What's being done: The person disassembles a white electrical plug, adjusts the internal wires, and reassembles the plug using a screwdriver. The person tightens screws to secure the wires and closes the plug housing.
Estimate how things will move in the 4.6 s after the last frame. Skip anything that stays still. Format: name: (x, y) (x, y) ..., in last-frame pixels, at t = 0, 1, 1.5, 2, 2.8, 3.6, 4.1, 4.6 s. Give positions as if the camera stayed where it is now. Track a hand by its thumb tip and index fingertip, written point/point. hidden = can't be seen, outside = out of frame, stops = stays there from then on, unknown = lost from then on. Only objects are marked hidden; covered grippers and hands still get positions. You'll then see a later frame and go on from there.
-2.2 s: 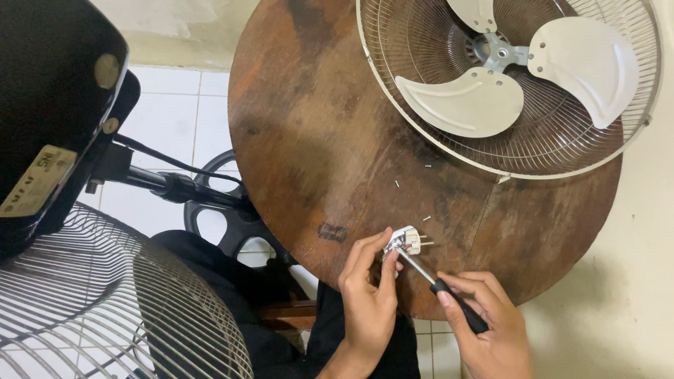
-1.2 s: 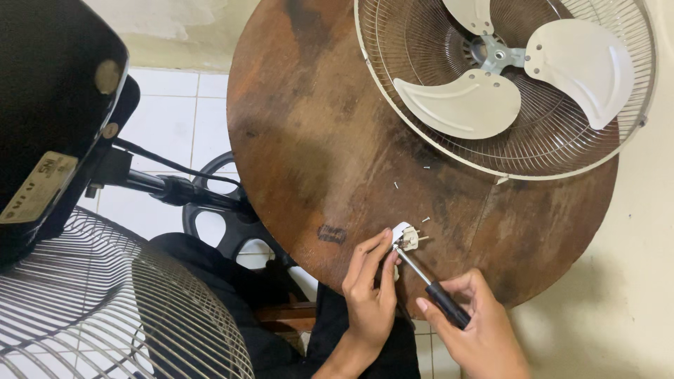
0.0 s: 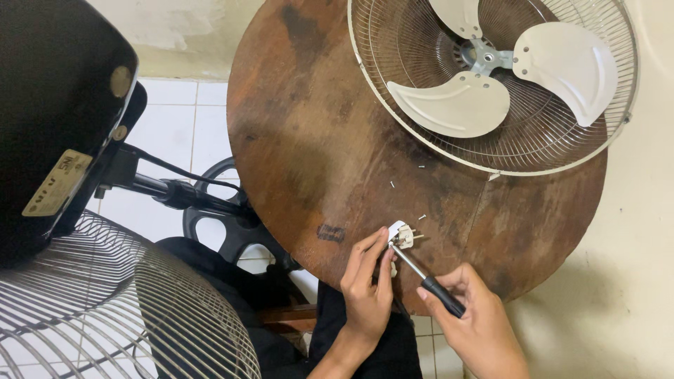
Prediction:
black-handled screwdriver: (429, 282) (429, 284) (430, 285) (434, 284) (431, 287) (434, 286) (483, 269) (439, 252)
left hand: (388, 251)/(385, 230) (390, 253)/(388, 231) (391, 257)/(389, 233) (392, 257)/(390, 234) (394, 256)/(393, 236) (391, 260)/(393, 239) (385, 254)/(379, 234) (396, 267)/(387, 240)
right hand: (427, 293)/(438, 290) (428, 281)/(434, 289) (421, 297)/(434, 292) (428, 295)/(433, 295) (421, 296)/(435, 286) (427, 285)/(434, 293) (445, 283)/(458, 269) (403, 259)/(415, 239)

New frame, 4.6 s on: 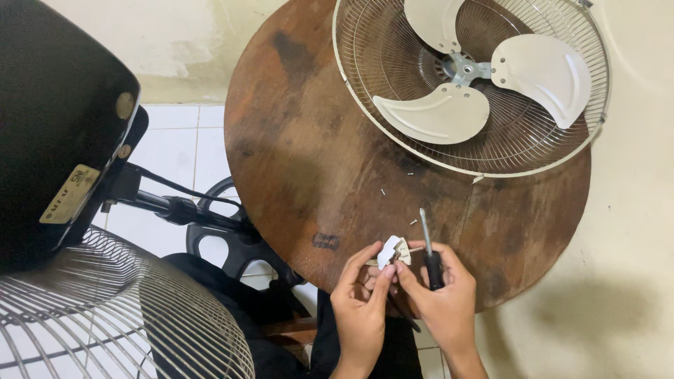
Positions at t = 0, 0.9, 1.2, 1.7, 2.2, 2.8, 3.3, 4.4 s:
black-handled screwdriver: (432, 255) (432, 264) (439, 268) (422, 262) (417, 253) (411, 248) (451, 234) (443, 225)
white plug body with prongs: (394, 252) (397, 259) (401, 265) (397, 263) (393, 257) (384, 254) (336, 250) (350, 232)
black power cord: (403, 312) (404, 319) (404, 319) (402, 317) (400, 314) (396, 304) (377, 300) (377, 292)
left hand: (390, 271)/(380, 244) (388, 273)/(387, 246) (387, 272)/(391, 249) (384, 265)/(398, 248) (391, 262)/(396, 246) (380, 255)/(390, 248) (332, 247)/(336, 235) (347, 227)/(350, 222)
right hand: (397, 263)/(408, 243) (407, 279)/(412, 253) (414, 281)/(419, 262) (413, 277)/(403, 254) (408, 265)/(402, 252) (396, 261)/(395, 244) (442, 237)/(449, 225) (378, 194)/(382, 192)

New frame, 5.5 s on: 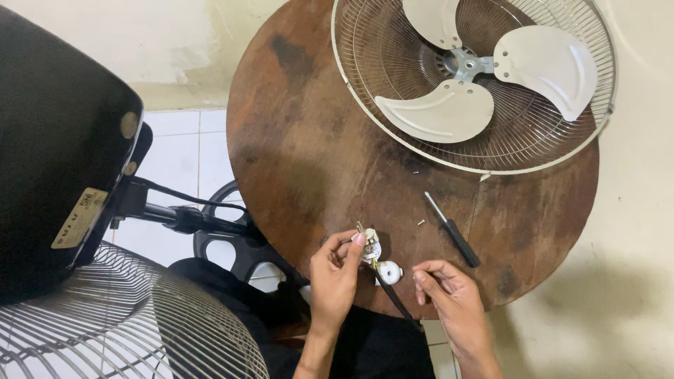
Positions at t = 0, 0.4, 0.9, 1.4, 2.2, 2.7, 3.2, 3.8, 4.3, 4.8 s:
white plug body with prongs: (368, 244) (371, 243) (372, 242) (373, 241) (374, 242) (378, 241) stops
small silver screw: (415, 272) (386, 261) (376, 260) (378, 260) (379, 259) (385, 256) stops
left hand: (361, 239)/(365, 233) (366, 238)/(369, 231) (368, 239)/(369, 231) (370, 241)/(369, 228) (375, 247)/(371, 232) (381, 260)/(373, 230) (375, 258)/(371, 232) stops
right hand: (418, 275)/(413, 271) (392, 267)/(395, 259) (385, 263)/(386, 254) (388, 264)/(389, 256) (387, 262)/(390, 254) (392, 260)/(393, 253) (390, 260)/(391, 254) (392, 261)/(391, 251) (392, 262)/(392, 251) (394, 265)/(395, 254)

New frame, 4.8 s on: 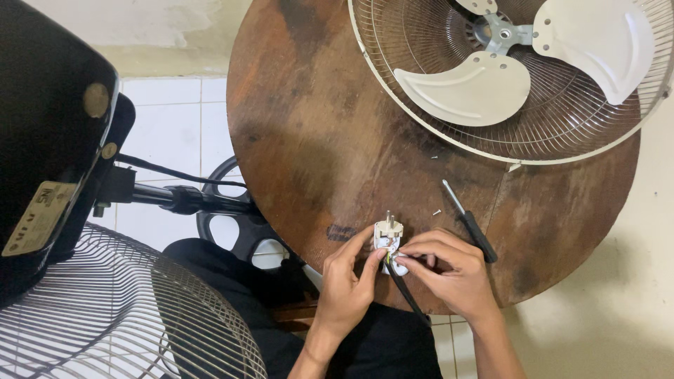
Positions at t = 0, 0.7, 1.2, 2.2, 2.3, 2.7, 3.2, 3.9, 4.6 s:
white plug body with prongs: (388, 235) (379, 233) (363, 246) (368, 254) (369, 253) (366, 251) (360, 229) stops
small silver screw: (396, 255) (395, 235) (395, 221) stops
small silver screw: (434, 158) (434, 158) (434, 158) (434, 158) (434, 158) (434, 158) (435, 158) (426, 168) (414, 184)
black power cord: (405, 292) (403, 292) (387, 289) (395, 297) (396, 297) (399, 300) (397, 287) stops
left hand: (383, 250)/(377, 225) (375, 246)/(375, 222) (361, 265)/(357, 238) (374, 281)/(363, 242) (375, 280)/(364, 243) (368, 272)/(360, 241) (366, 247)/(358, 220) stops
right hand: (401, 261)/(403, 250) (403, 242)/(401, 220) (374, 268)/(375, 241) (383, 269)/(382, 262) (384, 268)/(383, 261) (442, 225)/(437, 215) (436, 165)/(438, 147) (427, 170)/(436, 169) (427, 180)/(423, 163)

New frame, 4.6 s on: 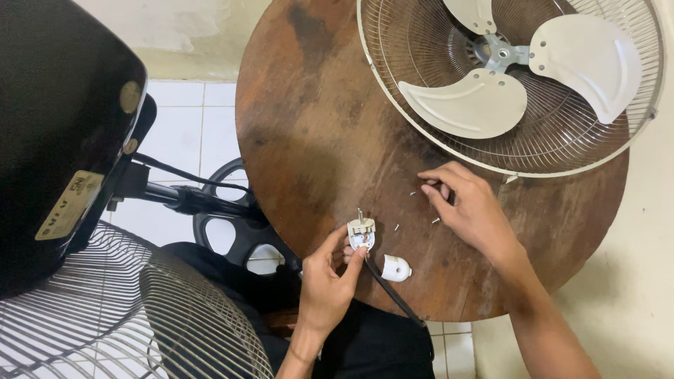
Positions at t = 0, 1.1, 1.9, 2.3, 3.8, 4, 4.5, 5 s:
white plug cover: (396, 268) (396, 268) (411, 257) (422, 254) stops
small silver screw: (412, 194) (404, 202) (379, 259) (387, 264) (375, 268) (385, 258) (367, 254) (371, 254)
right hand: (425, 190)/(421, 174) (412, 209)/(413, 201) (388, 253)/(390, 243) (389, 274)/(387, 254) (380, 276)/(381, 265) (389, 269)/(388, 257) (374, 258)/(375, 250) (379, 263)/(383, 240)

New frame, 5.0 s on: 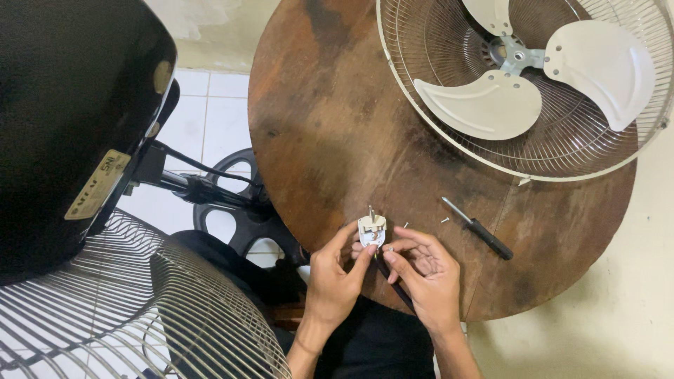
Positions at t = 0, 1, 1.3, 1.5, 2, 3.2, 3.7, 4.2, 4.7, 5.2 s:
small silver screw: (405, 224) (405, 224) (405, 224) (405, 224) (405, 224) (405, 224) (405, 224) (406, 221) (406, 229) (378, 285)
small silver screw: (384, 248) (385, 245) (381, 246) (381, 245) (383, 247) (425, 205) (413, 203) stops
right hand: (392, 257)/(397, 234) (395, 252)/(391, 244) (386, 251)/(386, 242) (388, 250)/(386, 243) (389, 252)/(390, 245) (429, 211)/(432, 202) (463, 227)/(463, 209) (418, 227)/(408, 217) (412, 233)/(414, 226) (402, 291)/(406, 275)

